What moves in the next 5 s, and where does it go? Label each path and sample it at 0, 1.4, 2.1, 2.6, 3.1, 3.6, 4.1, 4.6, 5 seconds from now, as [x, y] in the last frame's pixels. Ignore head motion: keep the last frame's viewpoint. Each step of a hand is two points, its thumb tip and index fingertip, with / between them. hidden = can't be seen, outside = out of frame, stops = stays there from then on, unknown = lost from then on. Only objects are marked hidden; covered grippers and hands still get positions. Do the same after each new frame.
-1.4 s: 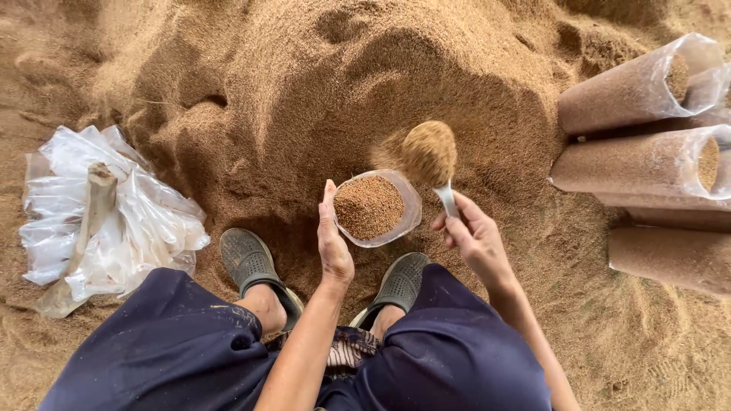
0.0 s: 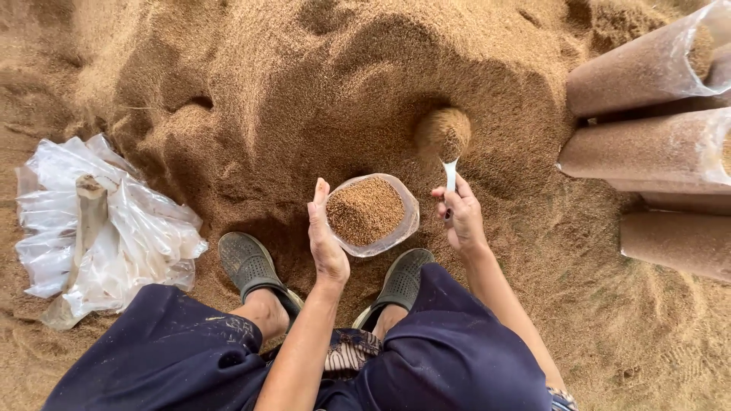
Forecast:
white plastic scoop: [449, 163] [479, 166] [441, 177] [505, 185] [458, 180] [484, 169] [439, 215] [410, 233] [366, 235]
clear plastic bag of sawdust: [371, 215] [368, 220] [371, 215] [369, 221] [370, 219] [379, 235] [373, 233] [380, 207] [383, 210]
left hand: [310, 204]/[321, 180] [305, 207]/[317, 183] [310, 215]/[319, 179] [305, 218]/[316, 183] [298, 214]/[313, 185] [317, 226]/[295, 174] [330, 215]/[340, 174] [347, 188]/[345, 153] [354, 178]/[353, 174]
right hand: [447, 191]/[450, 170] [464, 179]/[477, 169] [453, 224]/[447, 189] [485, 210]/[503, 196] [439, 205]/[450, 190] [496, 209]/[492, 180] [487, 245]/[460, 213] [451, 246]/[441, 231] [397, 241]/[397, 245]

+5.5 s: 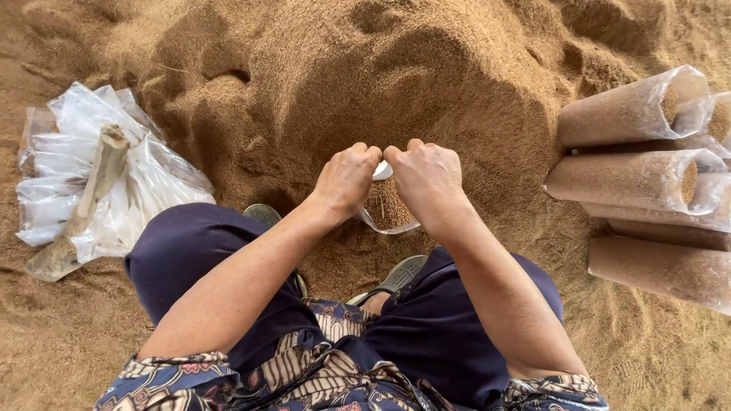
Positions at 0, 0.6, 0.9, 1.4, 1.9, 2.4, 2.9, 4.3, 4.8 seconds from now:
white plastic scoop: [384, 170] [391, 175] [385, 181] [387, 182] [389, 184] [392, 213] [367, 200] [402, 208] [419, 192]
clear plastic bag of sawdust: [387, 202] [385, 195] [386, 195] [372, 190] [393, 194] [383, 187] [386, 180] [378, 190] [381, 190]
left hand: [358, 172]/[370, 165] [361, 165]/[358, 161] [358, 186]/[346, 190] [362, 185]/[353, 192] [371, 195]/[356, 204] [371, 213]/[377, 225] [370, 216]/[374, 227] [389, 220]/[397, 234] [398, 253]/[383, 247]
right hand: [405, 158]/[400, 167] [413, 165]/[413, 178] [404, 186]/[403, 186] [379, 184]/[373, 178] [410, 190]/[408, 183] [418, 218]/[414, 214] [402, 209]/[389, 206] [432, 199]/[432, 201] [447, 210]/[437, 193]

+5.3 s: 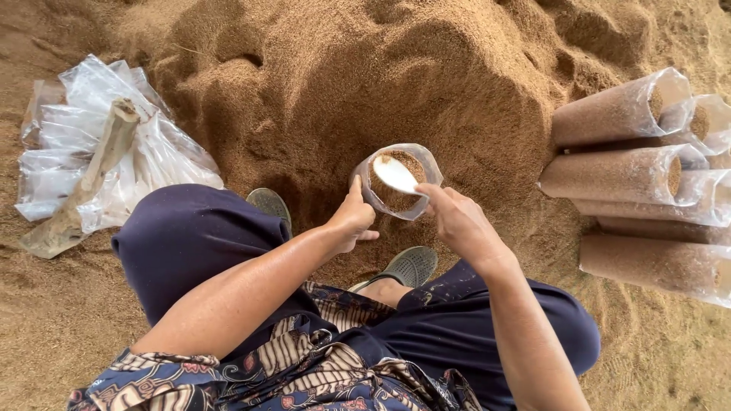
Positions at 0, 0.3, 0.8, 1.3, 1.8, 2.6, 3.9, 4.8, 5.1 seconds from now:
white plastic scoop: [405, 182] [434, 181] [476, 181] [444, 188] [440, 162] [428, 170] [451, 156] [443, 168] [482, 133]
clear plastic bag of sawdust: [395, 182] [402, 180] [402, 177] [406, 167] [402, 180] [406, 184] [408, 166] [405, 188] [403, 181]
left hand: [371, 220]/[356, 180] [369, 218]/[355, 176] [360, 196]/[345, 158] [375, 181]/[356, 155] [381, 205]/[361, 160] [380, 199]/[362, 155] [381, 200]/[364, 153] [380, 195]/[360, 152] [381, 190]/[359, 150]
right hand: [436, 200]/[412, 187] [468, 199]/[450, 180] [468, 196]/[483, 182] [433, 195]/[450, 188] [438, 184]/[449, 161] [454, 204]/[442, 173] [446, 169]/[464, 153] [457, 201]/[451, 161] [480, 170]/[501, 135]

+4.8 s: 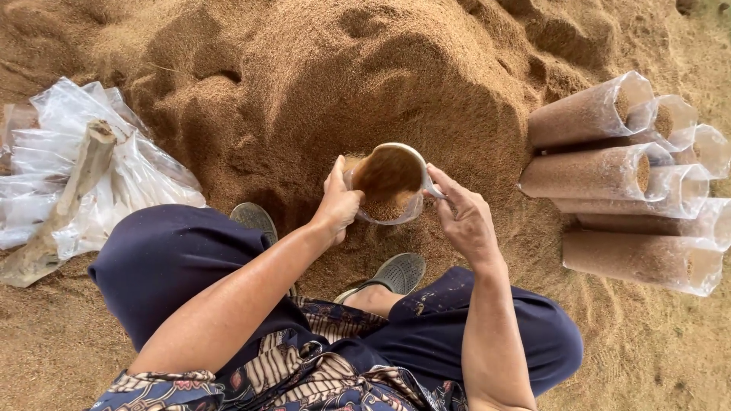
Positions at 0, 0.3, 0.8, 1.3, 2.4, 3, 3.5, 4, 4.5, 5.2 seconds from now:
white plastic scoop: [423, 171] [458, 135] [431, 211] [426, 164] [435, 174] [401, 165] [374, 165] [394, 170] [358, 171] [375, 168]
clear plastic bag of sawdust: [386, 192] [383, 188] [382, 188] [388, 189] [383, 187] [383, 190] [372, 193] [381, 188] [371, 197] [386, 190]
left hand: [363, 200]/[342, 159] [363, 196]/[341, 158] [367, 191]/[345, 161] [364, 178]/[361, 154] [371, 161]/[372, 147] [373, 153]/[373, 155] [374, 156]/[373, 160] [357, 173]/[352, 179] [352, 179]/[349, 185] [361, 190]/[351, 197]
right hand: [438, 202]/[429, 163] [458, 171]/[475, 137] [413, 219]/[436, 214] [415, 181]/[434, 162] [475, 205]/[457, 176] [427, 173]/[420, 174] [401, 163]/[398, 166] [414, 164]/[422, 175] [378, 165]/[380, 170] [394, 162]/[400, 169]

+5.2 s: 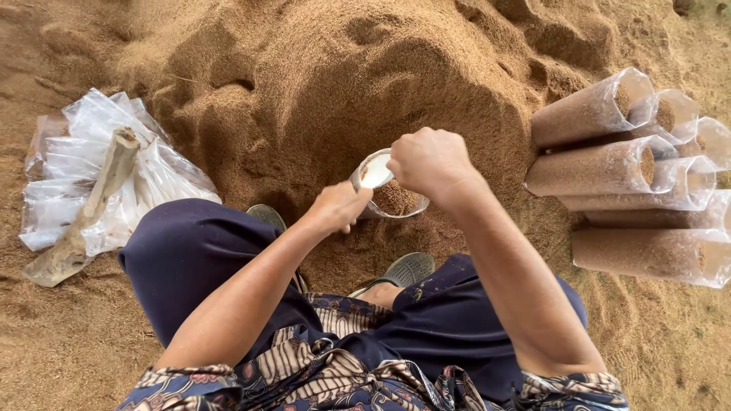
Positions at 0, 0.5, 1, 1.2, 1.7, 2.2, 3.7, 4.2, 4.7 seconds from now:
white plastic scoop: [382, 169] [386, 187] [377, 192] [374, 194] [416, 197] [403, 202] [385, 190] [457, 166] [438, 161]
clear plastic bag of sawdust: [392, 192] [383, 183] [381, 177] [380, 176] [383, 181] [384, 179] [388, 181] [393, 183] [393, 191]
left hand: [368, 192]/[358, 201] [380, 211]/[384, 222] [382, 210]/[382, 223] [377, 213]/[383, 222] [388, 208]/[395, 225] [386, 216]/[395, 228] [350, 205]/[350, 160] [376, 172]/[356, 179] [363, 181]/[357, 189]
right hand: [400, 162]/[406, 169] [402, 190]/[402, 181] [392, 194]/[393, 200] [401, 190]/[401, 200] [460, 192]/[450, 192] [434, 198]/[428, 195] [408, 203]/[393, 192] [439, 193]/[438, 200] [426, 198]/[428, 212]

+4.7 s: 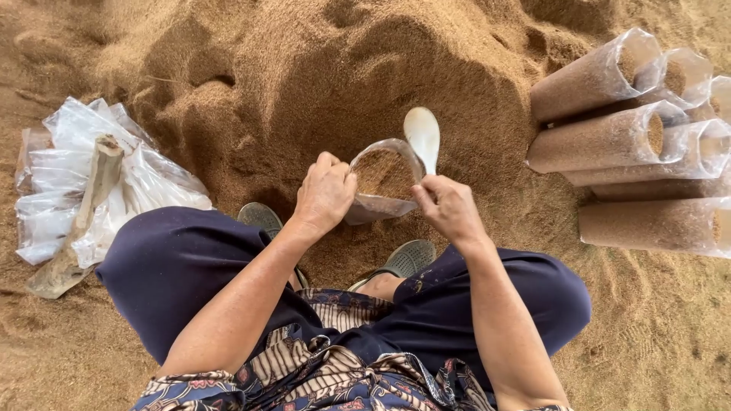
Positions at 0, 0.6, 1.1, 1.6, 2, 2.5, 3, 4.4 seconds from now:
white plastic scoop: [426, 150] [413, 182] [406, 166] [449, 143] [484, 131] [477, 150] [434, 162] [658, 243]
clear plastic bag of sawdust: [383, 184] [377, 192] [378, 187] [407, 172] [397, 190] [397, 194] [396, 198] [611, 196]
left hand: [351, 176]/[347, 185] [362, 190]/[336, 164] [359, 176]/[353, 160] [380, 163]/[376, 148] [369, 165]/[370, 173] [371, 169]/[369, 180] [369, 172]/[366, 183] [339, 131]/[326, 143]
right hand: [416, 189]/[420, 203] [403, 205]/[406, 227] [408, 191]/[402, 209] [442, 178]/[436, 188] [483, 172]/[508, 150] [446, 178]/[443, 175] [420, 192]/[421, 216] [634, 231]/[633, 233]

